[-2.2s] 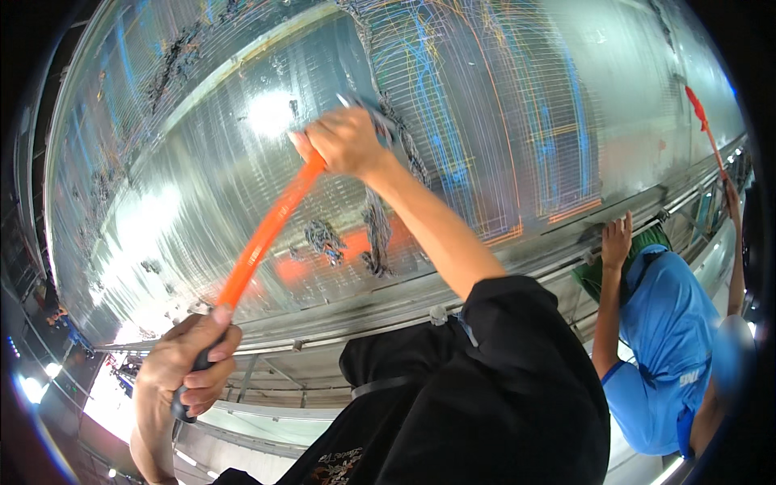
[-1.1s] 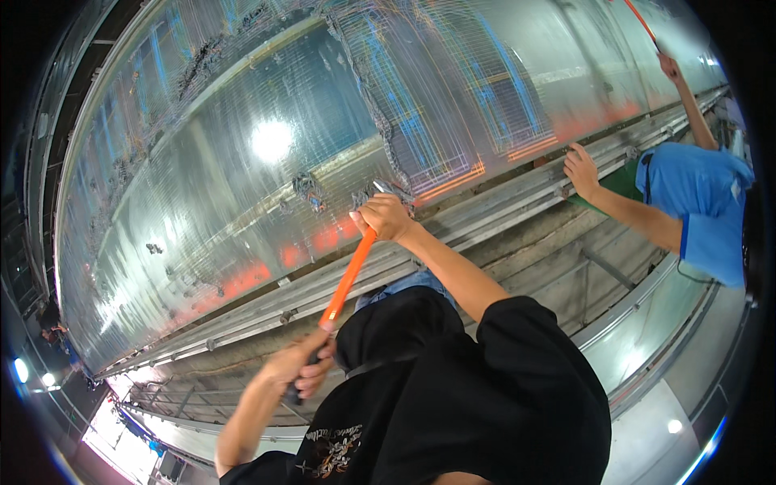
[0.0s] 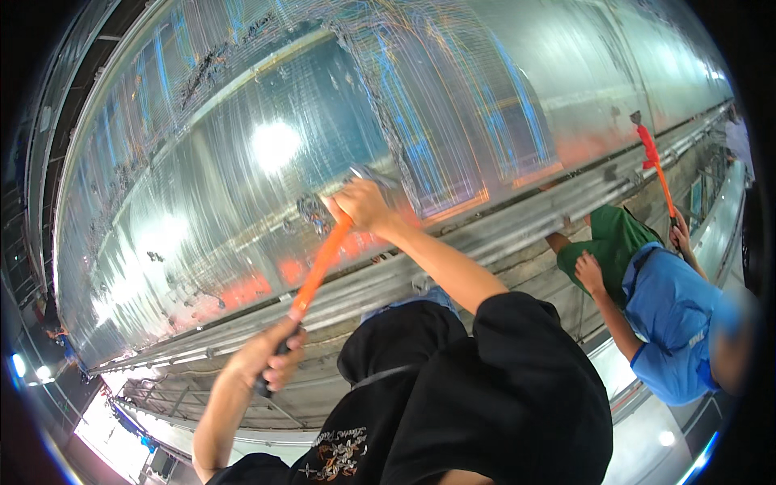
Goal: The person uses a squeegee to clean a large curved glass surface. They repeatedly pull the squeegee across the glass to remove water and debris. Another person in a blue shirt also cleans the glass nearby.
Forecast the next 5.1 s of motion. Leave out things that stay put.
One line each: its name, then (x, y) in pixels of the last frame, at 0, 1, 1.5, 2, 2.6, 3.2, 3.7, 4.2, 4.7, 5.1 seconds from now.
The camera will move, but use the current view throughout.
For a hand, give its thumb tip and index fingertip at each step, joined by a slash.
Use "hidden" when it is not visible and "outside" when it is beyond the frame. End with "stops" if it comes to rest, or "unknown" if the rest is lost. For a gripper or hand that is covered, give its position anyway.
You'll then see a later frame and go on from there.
orange-handled scraper squeegee: (321, 267) (292, 86) (292, 203) (150, 180) (325, 351) (264, 204) (279, 238) (293, 340) (255, 333) (265, 330)
left hand: (294, 306)/(288, 344) (269, 116)/(268, 156) (288, 255)/(301, 299) (199, 282)/(209, 301) (316, 390)/(337, 404) (242, 250)/(258, 286) (267, 288)/(286, 315) (296, 399)/(286, 402) (236, 385)/(233, 399) (232, 384)/(223, 391)
right hand: (327, 197)/(344, 204) (287, 50)/(308, 54) (267, 129)/(291, 117) (140, 106)/(136, 84) (318, 326)/(326, 314) (254, 168)/(273, 163) (267, 205)/(276, 197) (296, 305)/(295, 289) (266, 306)/(279, 298) (279, 302)/(279, 296)

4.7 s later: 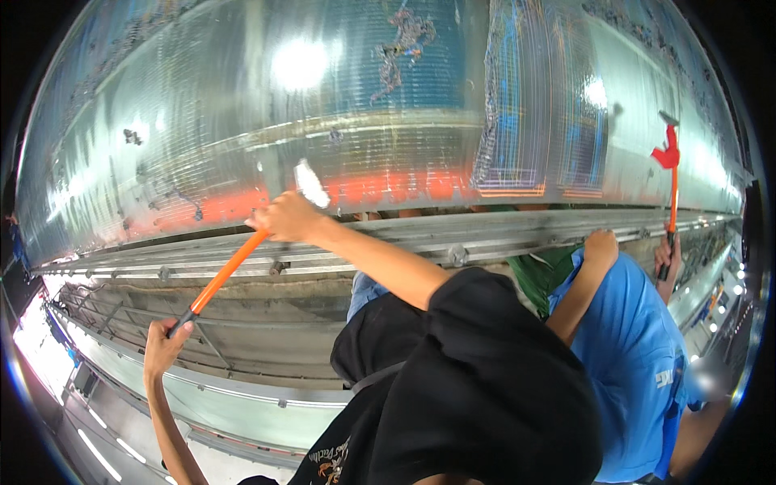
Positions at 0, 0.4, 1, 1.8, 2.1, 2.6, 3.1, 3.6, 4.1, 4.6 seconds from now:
orange-handled scraper squeegee: (236, 261) (257, 260) (305, 252) (210, 281) (292, 217) (202, 273) (269, 201) (343, 71) (390, 136) (425, 36)
left hand: (196, 326)/(188, 342) (197, 326)/(182, 333) (244, 312)/(226, 311) (168, 348)/(155, 356) (228, 293)/(213, 301) (167, 346)/(155, 355) (200, 278)/(184, 287) (247, 139)/(222, 162) (333, 208)/(346, 272) (380, 77)/(399, 133)
right hand: (258, 230)/(275, 225) (283, 229)/(285, 221) (338, 223)/(334, 205) (241, 251)/(237, 242) (319, 190)/(320, 178) (224, 239)/(224, 229) (299, 172)/(301, 158) (369, 48)/(374, 45) (381, 94)/(402, 103) (414, 1)/(434, 13)

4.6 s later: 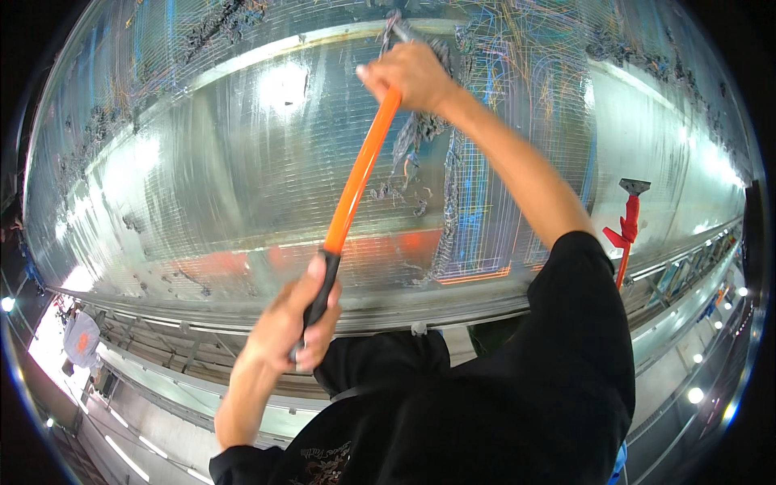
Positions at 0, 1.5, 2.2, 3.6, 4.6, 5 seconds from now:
orange-handled scraper squeegee: (361, 173) (301, 220) (285, 256) (185, 335) (173, 325) (165, 250)
left hand: (307, 277)/(329, 321) (254, 313)/(269, 347) (252, 334)/(270, 362) (159, 371)/(167, 381) (175, 374)/(189, 376) (207, 321)/(203, 303)
right hand: (361, 89)/(387, 98) (301, 156)/(314, 156) (292, 194)/(298, 192) (207, 311)/(206, 306) (175, 288)/(176, 280) (200, 184)/(179, 154)

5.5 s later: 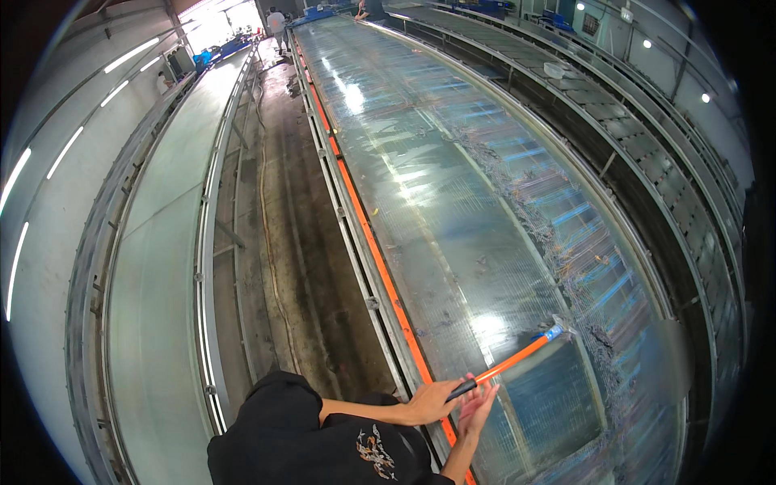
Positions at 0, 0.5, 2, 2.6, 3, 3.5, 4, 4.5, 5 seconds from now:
orange-handled scraper squeegee: (512, 360) (557, 426) (456, 470) (460, 472) (466, 475) outside outside (441, 477) (452, 465)
small blue-gray wad of paint debris: hidden hidden hidden hidden (372, 394) (363, 383) (356, 373) (348, 364) (543, 274)
left hand: (459, 402)/(463, 384) (471, 479)/(489, 461) (402, 465)/(402, 460) (332, 427)/(332, 421) (334, 395)/(337, 390) (331, 398)/(335, 391) (351, 383)/(351, 380) (354, 370)/(357, 368) (541, 305)/(546, 276)
right hand: (494, 387)/(482, 377) (550, 430)/(534, 438) (440, 482)/(451, 482) (450, 480)/(460, 478) (458, 484)/(465, 483) outside/(467, 484) outside/(461, 484) (446, 482)/(456, 482) (441, 474)/(455, 472)

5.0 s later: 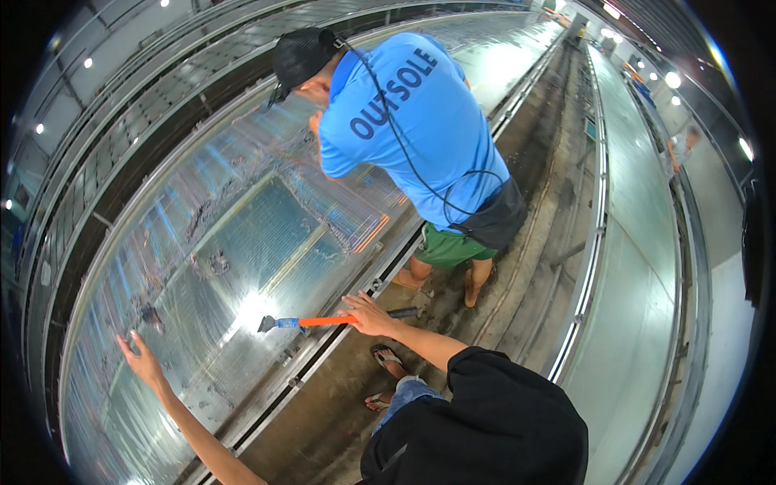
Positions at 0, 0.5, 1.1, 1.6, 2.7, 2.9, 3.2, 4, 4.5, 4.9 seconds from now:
orange-handled scraper squeegee: (336, 320) (374, 323) (394, 287) (325, 206) (366, 270) (340, 223) (343, 235) (299, 210) (274, 267) (277, 379)
small blue-gray wad of paint debris: (150, 315) (177, 273) stops
left hand: (136, 335)/(124, 334) (316, 461)/(319, 462) (354, 477)/(364, 475) (339, 459)/(349, 457) (324, 444)/(334, 443) (307, 438)/(317, 436) (328, 441)/(338, 438) (292, 439)/(301, 437) (253, 411)/(263, 406) (288, 423)/(297, 429)
right hand: (352, 324)/(342, 313) (384, 334)/(386, 325) (400, 292)/(389, 279) (325, 209)/(322, 206) (370, 272)/(360, 263) (334, 229)/(332, 230) (346, 239)/(332, 236) (299, 215)/(291, 207) (267, 274)/(274, 280) (267, 354)/(281, 359)

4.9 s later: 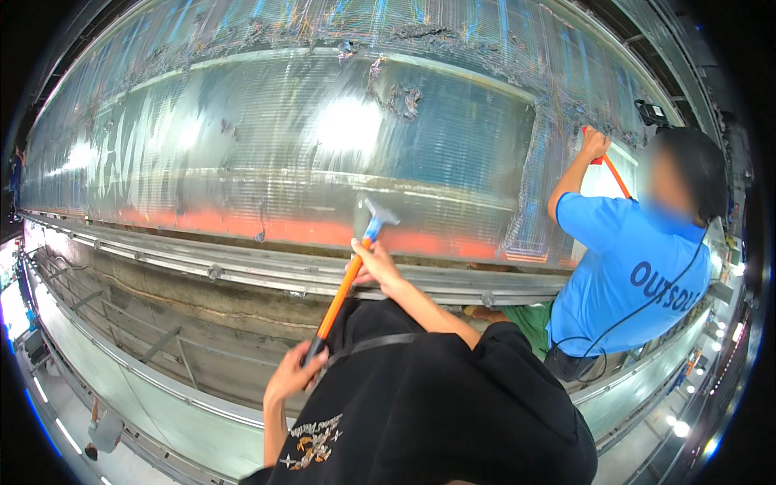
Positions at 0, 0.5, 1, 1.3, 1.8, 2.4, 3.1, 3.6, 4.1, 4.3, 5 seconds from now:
orange-handled scraper squeegee: (346, 285) (387, 145) (371, 208) (287, 265) (174, 253) (301, 221) (291, 242) (279, 319) (267, 286) (263, 190) (297, 152)
stringy clump of gray paint debris: (404, 102) (416, 77) (405, 94) (314, 153) (177, 128) (251, 124) stops
left hand: (328, 354)/(326, 356) (372, 159)/(397, 173) (358, 262)/(357, 264) (291, 328)/(281, 319) (205, 320)/(211, 310) (204, 295)/(205, 288) (192, 245)/(195, 237) (158, 250)/(151, 243) (147, 265)/(149, 278) (150, 260)/(166, 276) (154, 256)/(166, 271)
right hand: (356, 241)/(359, 251) (390, 83)/(386, 100) (382, 146)/(365, 162) (286, 213)/(280, 224) (168, 237)/(175, 222) (305, 205)/(298, 226) (292, 240)/(289, 254) (278, 329)/(282, 306) (264, 293)/(271, 267) (259, 192)/(269, 173) (292, 162)/(302, 144)

